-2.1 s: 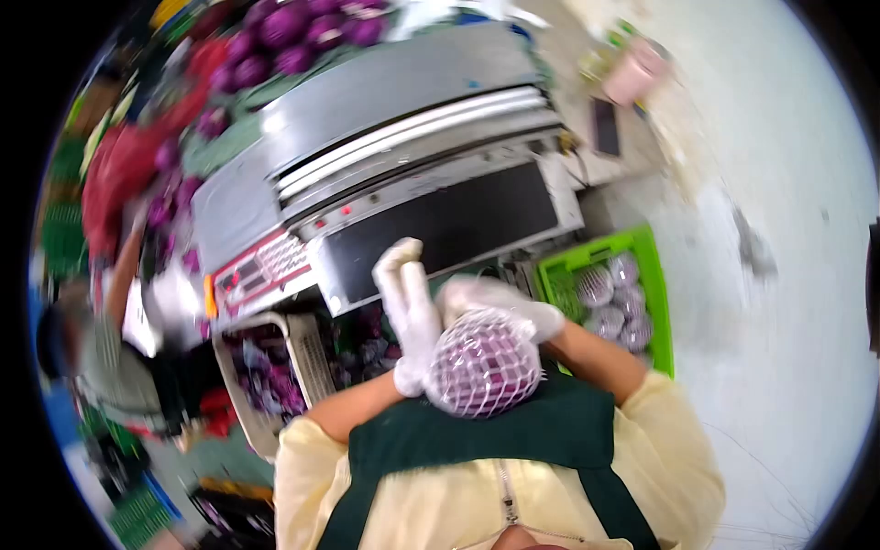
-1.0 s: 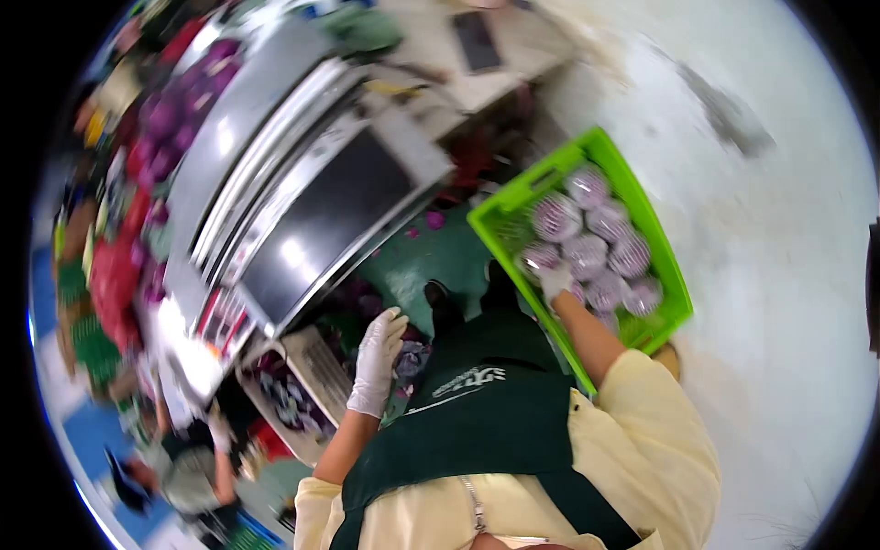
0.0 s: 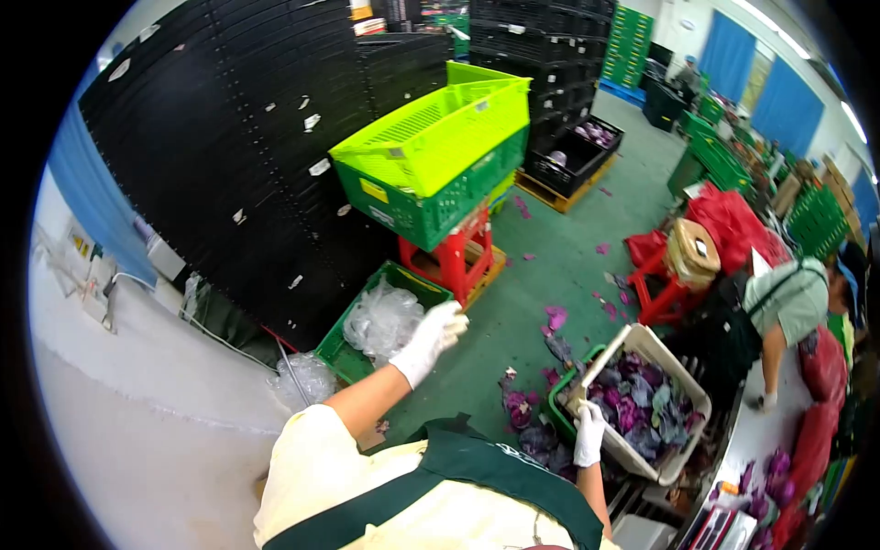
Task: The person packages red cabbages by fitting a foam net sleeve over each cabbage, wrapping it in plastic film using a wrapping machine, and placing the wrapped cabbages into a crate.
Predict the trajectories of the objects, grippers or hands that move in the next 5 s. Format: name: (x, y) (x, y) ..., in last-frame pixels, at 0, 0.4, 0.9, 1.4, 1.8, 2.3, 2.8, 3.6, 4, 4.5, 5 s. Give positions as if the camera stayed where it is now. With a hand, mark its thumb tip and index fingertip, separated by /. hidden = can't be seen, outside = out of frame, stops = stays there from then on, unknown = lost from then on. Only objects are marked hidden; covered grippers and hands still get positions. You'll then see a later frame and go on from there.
lime green plastic crate: (433, 133) (433, 133) (447, 119) (421, 91) (293, 258) outside outside outside outside outside outside
left hand: (451, 305)/(459, 308) (356, 174)/(351, 199) (390, 120)/(391, 121) (439, 131)/(398, 116) (394, 363)/(324, 356) outside outside outside outside outside (776, 512)/(780, 499)
right hand: (582, 409)/(578, 402) (544, 311)/(539, 309) (535, 164)/(525, 168) (503, 127)/(496, 117) (403, 166)/(389, 140) (207, 532)/(155, 515) unknown

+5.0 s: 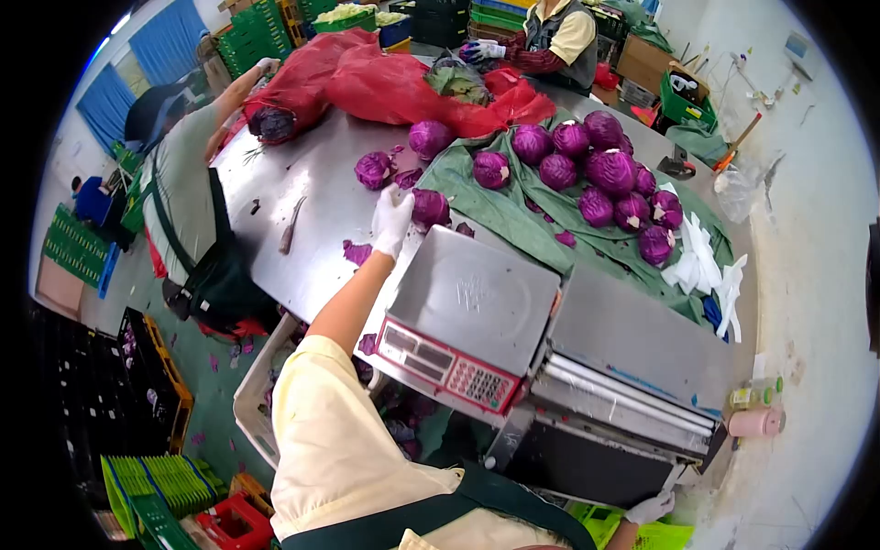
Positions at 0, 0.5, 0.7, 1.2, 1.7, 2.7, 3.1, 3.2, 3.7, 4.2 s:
red cabbage: (429, 137) (429, 137) (424, 146) (429, 159) (442, 164) (466, 285) (451, 290) (452, 290) (470, 292) (468, 299)
white foam net sleeve: hidden hidden hidden hidden hidden (750, 303) (751, 298) (749, 294) (757, 378) (611, 489)
left hand: (414, 197)/(398, 188) (450, 134)/(430, 112) (430, 123)/(399, 130) (428, 138)/(406, 140) (449, 153)/(422, 140) (472, 263)/(461, 239) (459, 271)/(431, 251) (455, 271)/(430, 252) (454, 283)/(422, 270) (582, 419)/(577, 420)
right hand: (671, 492)/(672, 493) (669, 495)/(669, 494) (670, 494)/(668, 493) (668, 496)/(667, 497) (667, 495)/(663, 496) (743, 416)/(747, 409) (731, 325)/(727, 316) (728, 318)/(725, 309) (756, 317)/(751, 314) (582, 427)/(579, 425)

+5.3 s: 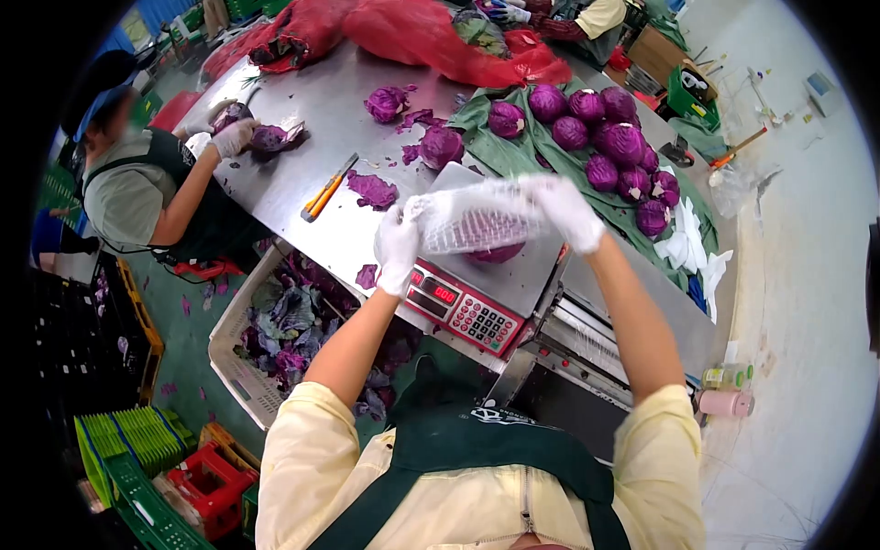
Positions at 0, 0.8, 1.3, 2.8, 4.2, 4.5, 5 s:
red cabbage: (492, 234) (497, 352) (557, 415) (669, 328) (615, 431) (610, 438) (559, 461)
white foam net sleeve: (474, 217) (484, 351) (557, 417) (668, 330) (615, 431) (610, 438) (559, 461)
clear plastic film sheet: hidden hidden hidden (638, 370) (618, 410) (605, 427) (553, 462)
left hand: (415, 212)/(413, 217) (452, 283)/(497, 307) (528, 349)/(553, 348) (589, 317)/(618, 321) (638, 399)/(620, 425) (575, 445)/(570, 439) (520, 437)/(520, 447)
right hand: (518, 190)/(512, 199) (562, 336)/(542, 351) (612, 388)/(584, 381) (694, 399)/(696, 379) (644, 463)/(631, 427) (650, 468)/(635, 452) (601, 473)/(598, 476)

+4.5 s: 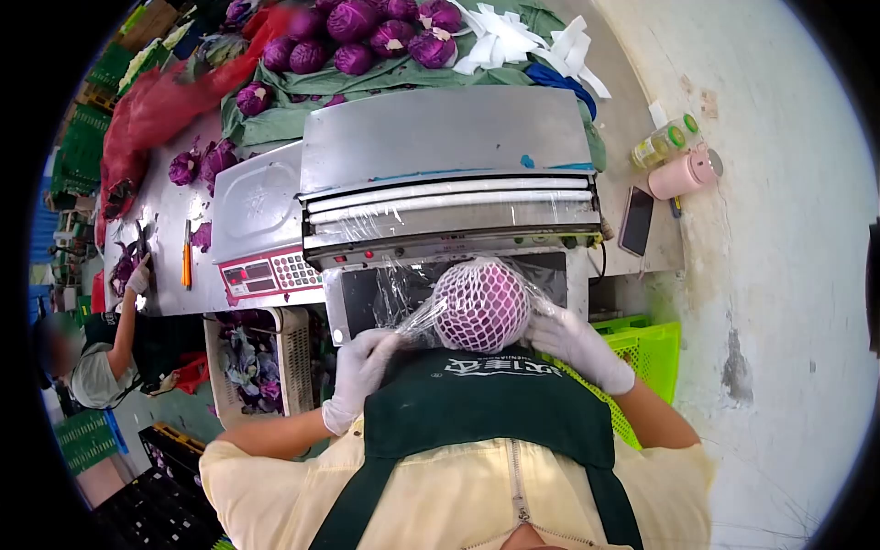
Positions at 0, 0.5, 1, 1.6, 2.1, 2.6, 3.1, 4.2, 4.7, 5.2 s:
red cabbage: (480, 305) (481, 352) (447, 403) (529, 417) (642, 363) (630, 366) (630, 366) (630, 366) (630, 366) hidden
white foam net sleeve: (480, 305) (481, 352) (448, 401) (530, 416) (642, 363) (630, 366) (630, 366) (630, 366) (630, 366) hidden
clear plastic film sheet: (461, 296) (474, 357) (454, 395) (532, 415) (642, 363) (630, 366) (630, 366) (630, 366) (630, 366) hidden
red cabbage: (352, 19) (352, 19) (352, 19) (352, 19) (352, 19) hidden hidden (259, 99) (259, 202) (241, 201)
left hand: (403, 341)/(406, 335) (401, 350)/(406, 361) (447, 361)/(451, 356) (561, 360)/(564, 345) (542, 349)/(542, 345) (347, 224)/(338, 203) (339, 10)/(297, 33) (222, 89)/(250, 87) (227, 186)/(231, 180) (235, 176)/(227, 162)
right hand: (548, 324)/(529, 307) (541, 344)/(541, 348) (456, 378)/(440, 363) (590, 413)/(567, 390) (658, 370)/(651, 352) (635, 310)/(648, 300) (595, 276)/(587, 286) (598, 276)/(591, 282) (596, 277)/(589, 279) (608, 100)/(612, 90)

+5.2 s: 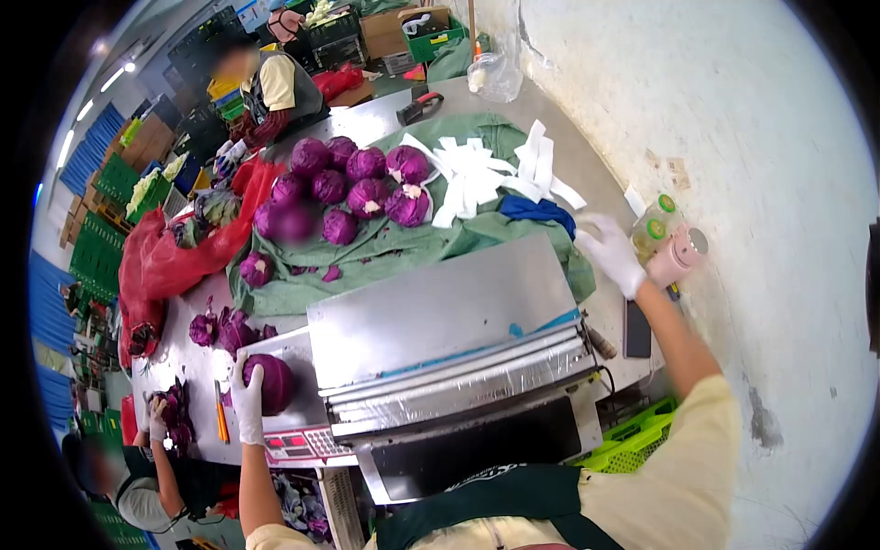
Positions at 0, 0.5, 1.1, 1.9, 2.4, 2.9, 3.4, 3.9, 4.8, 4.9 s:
red cabbage: (265, 384) (271, 373) (274, 372) (273, 371) (273, 371) (273, 371) (297, 475) (399, 521) (447, 322) (451, 323)
white foam net sleeve: hidden hidden (522, 168) (468, 499) (350, 442) (276, 349) (311, 472) (399, 516) (454, 323) (457, 323)
left hand: (256, 368)/(246, 352) (271, 361)/(256, 337) (260, 358)/(247, 340) (363, 443)/(364, 443) (305, 461)/(311, 454) (268, 382)/(270, 383) (257, 445)/(290, 434) (316, 501)/(336, 485) (390, 299)/(405, 297) (378, 329)/(378, 312)
right hand: (578, 237)/(579, 221) (477, 198)/(468, 172) (540, 189)/(538, 187) (376, 456)/(357, 434) (304, 415)/(307, 407) (272, 337)/(274, 335) (280, 460)/(283, 467) (408, 483)/(400, 477) (478, 273)/(464, 286) (494, 287)/(486, 279)

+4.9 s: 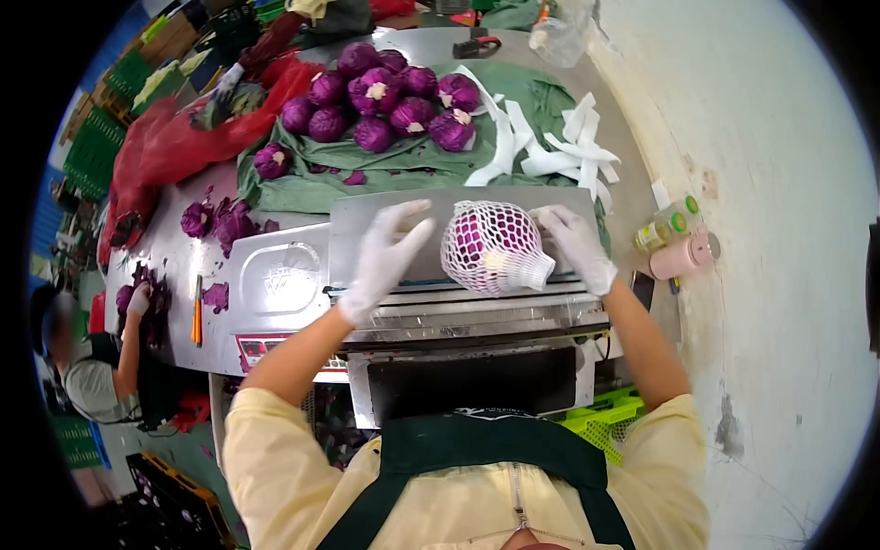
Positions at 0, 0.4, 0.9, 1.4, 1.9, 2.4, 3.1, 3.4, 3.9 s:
red cabbage: (490, 246) (490, 246) (490, 246) (507, 303) (506, 398) (508, 434) (480, 513) (450, 509) (625, 491)
white foam net sleeve: (495, 249) (495, 249) (495, 249) (507, 303) (506, 399) (508, 434) (480, 512) (450, 508) (624, 491)
clear plastic film sheet: hidden (504, 321) (546, 258) (515, 300) (498, 396) (499, 439) (483, 521) (462, 522) (626, 492)
left hand: (426, 230)/(426, 214) (397, 318)/(423, 305) (442, 290)/(424, 212) (486, 251)/(503, 272) (454, 424)/(458, 410) (403, 427)/(421, 436) (481, 477)/(492, 454) (484, 444)/(489, 446) (576, 446)/(576, 445)
right hand: (544, 221)/(535, 212) (576, 309)/(567, 300) (632, 213)/(626, 196) (549, 333)/(523, 274) (561, 405)/(534, 411) (593, 410)/(585, 429) (477, 468)/(458, 460) (519, 499)/(490, 463) (634, 503)/(637, 482)

